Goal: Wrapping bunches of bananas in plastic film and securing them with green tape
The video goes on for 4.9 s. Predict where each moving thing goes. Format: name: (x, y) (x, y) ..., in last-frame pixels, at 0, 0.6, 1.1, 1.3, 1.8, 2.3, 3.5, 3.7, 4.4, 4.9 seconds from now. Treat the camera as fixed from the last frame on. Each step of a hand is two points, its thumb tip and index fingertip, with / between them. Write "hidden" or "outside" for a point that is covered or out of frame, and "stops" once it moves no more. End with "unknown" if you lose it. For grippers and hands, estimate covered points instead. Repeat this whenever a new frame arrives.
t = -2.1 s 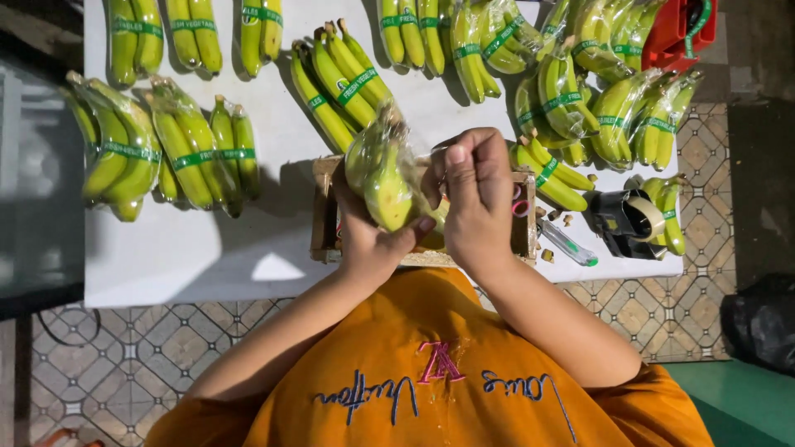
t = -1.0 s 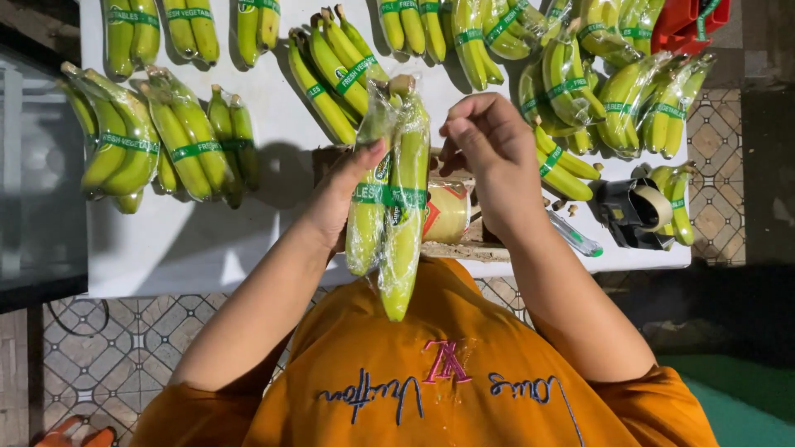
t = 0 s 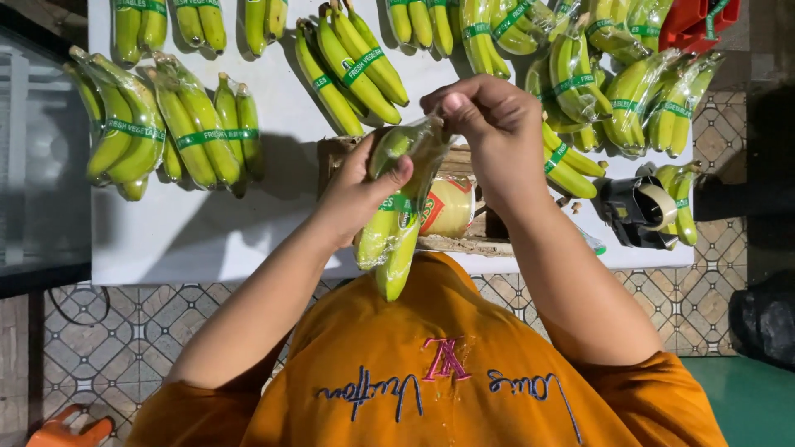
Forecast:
plastic-wrapped banana bunch with green tape: (397, 201) (388, 222) (388, 227) (392, 228) (400, 230) (484, 217) (637, 219) stops
left hand: (412, 162)/(405, 136) (393, 173)/(364, 174) (372, 146)/(397, 155) (379, 154)/(394, 141) (401, 152)/(430, 166) (487, 158)/(517, 183) (659, 175)/(644, 193) (660, 174)/(641, 192) (647, 176)/(626, 192) (656, 178)/(630, 192)
right hand: (444, 96)/(438, 107) (406, 148)/(401, 156) (436, 201)/(408, 204) (458, 127)/(425, 85) (411, 164)/(399, 139) (475, 214)/(528, 145) (666, 239)/(660, 249) (655, 237)/(653, 253) (659, 268)/(668, 284) (654, 271)/(665, 285)

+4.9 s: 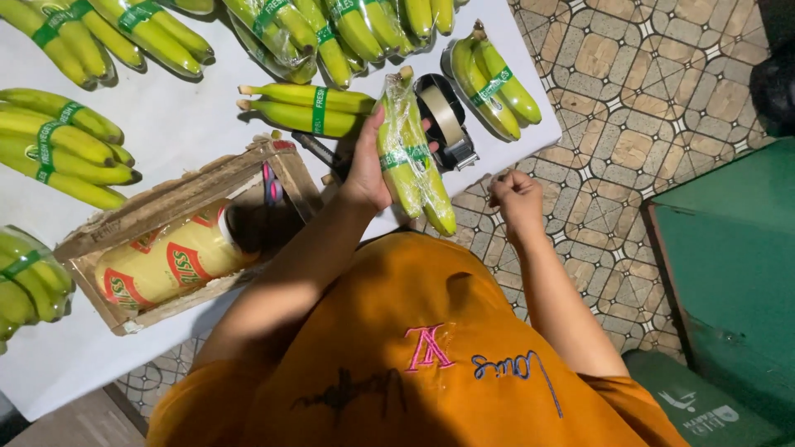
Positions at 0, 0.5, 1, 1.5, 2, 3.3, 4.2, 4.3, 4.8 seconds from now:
plastic-wrapped banana bunch with green tape: (407, 154) (398, 159) (395, 162) (392, 155) (371, 181) (410, 156) (420, 148) (419, 147) (426, 148)
left hand: (381, 107)/(409, 113) (374, 106)/(397, 105) (364, 114)/(392, 106) (372, 122)/(373, 111) (337, 140)/(374, 124) (386, 111)/(417, 113) (389, 103)/(413, 105) (387, 104)/(408, 102) (390, 111)/(414, 107)
right hand: (491, 183)/(501, 197) (455, 235)/(488, 239) (437, 223)/(467, 230) (412, 224)/(446, 222) (432, 223)/(443, 234) (450, 150)/(452, 154) (476, 173)/(487, 194) (477, 184)/(491, 203) (479, 210)/(487, 223)

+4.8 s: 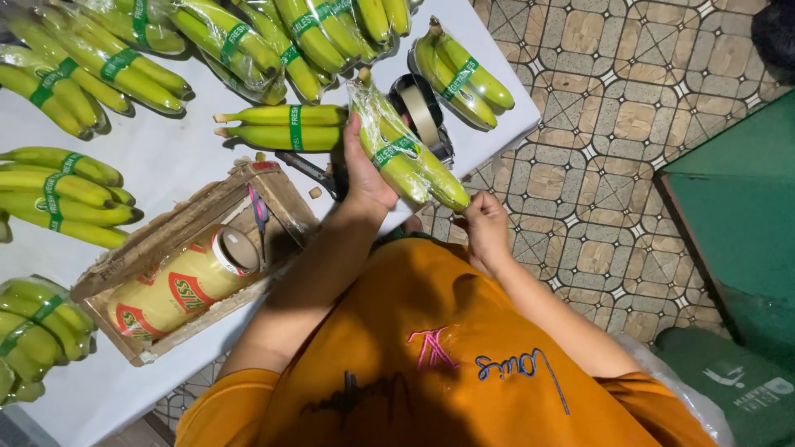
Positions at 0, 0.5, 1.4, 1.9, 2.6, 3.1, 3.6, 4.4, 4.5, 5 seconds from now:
plastic-wrapped banana bunch with green tape: (399, 149) (399, 154) (403, 199) (398, 205) (377, 203) (367, 220) (332, 255) (362, 213) (370, 201) (387, 166)
left hand: (355, 119)/(383, 112) (351, 116)/(380, 109) (362, 147)/(393, 151) (357, 158)/(394, 155) (337, 169)/(367, 136) (307, 182)/(380, 157) (264, 193)/(374, 191) (326, 146)/(415, 176) (329, 133)/(425, 154) (363, 117)/(415, 129)
right hand: (467, 203)/(476, 215) (456, 190)/(462, 198) (421, 199)/(460, 190) (410, 191)/(448, 188) (410, 163)/(424, 169) (391, 137)/(396, 142) (359, 154)/(371, 148) (411, 119)/(400, 159) (448, 103)/(438, 110) (429, 144)/(424, 154)

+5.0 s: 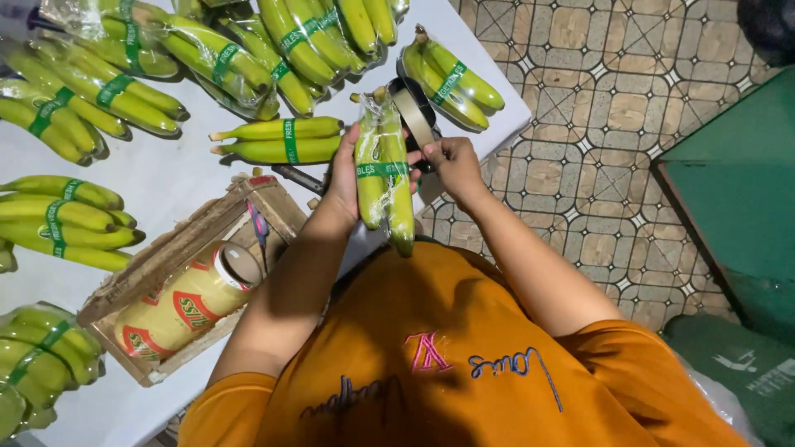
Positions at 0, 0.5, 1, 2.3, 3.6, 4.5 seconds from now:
plastic-wrapped banana bunch with green tape: (384, 170) (394, 167) (399, 169) (396, 189) (389, 255) (384, 244)
left hand: (358, 124)/(410, 133) (358, 132)/(407, 130) (362, 134)/(407, 133) (364, 144)/(406, 151) (370, 180)/(416, 182) (361, 169)/(382, 157)
right hand: (425, 146)/(420, 157) (451, 164)/(444, 173) (460, 182)/(469, 202) (498, 193)/(514, 210) (428, 214)/(469, 229) (422, 190)/(457, 214)

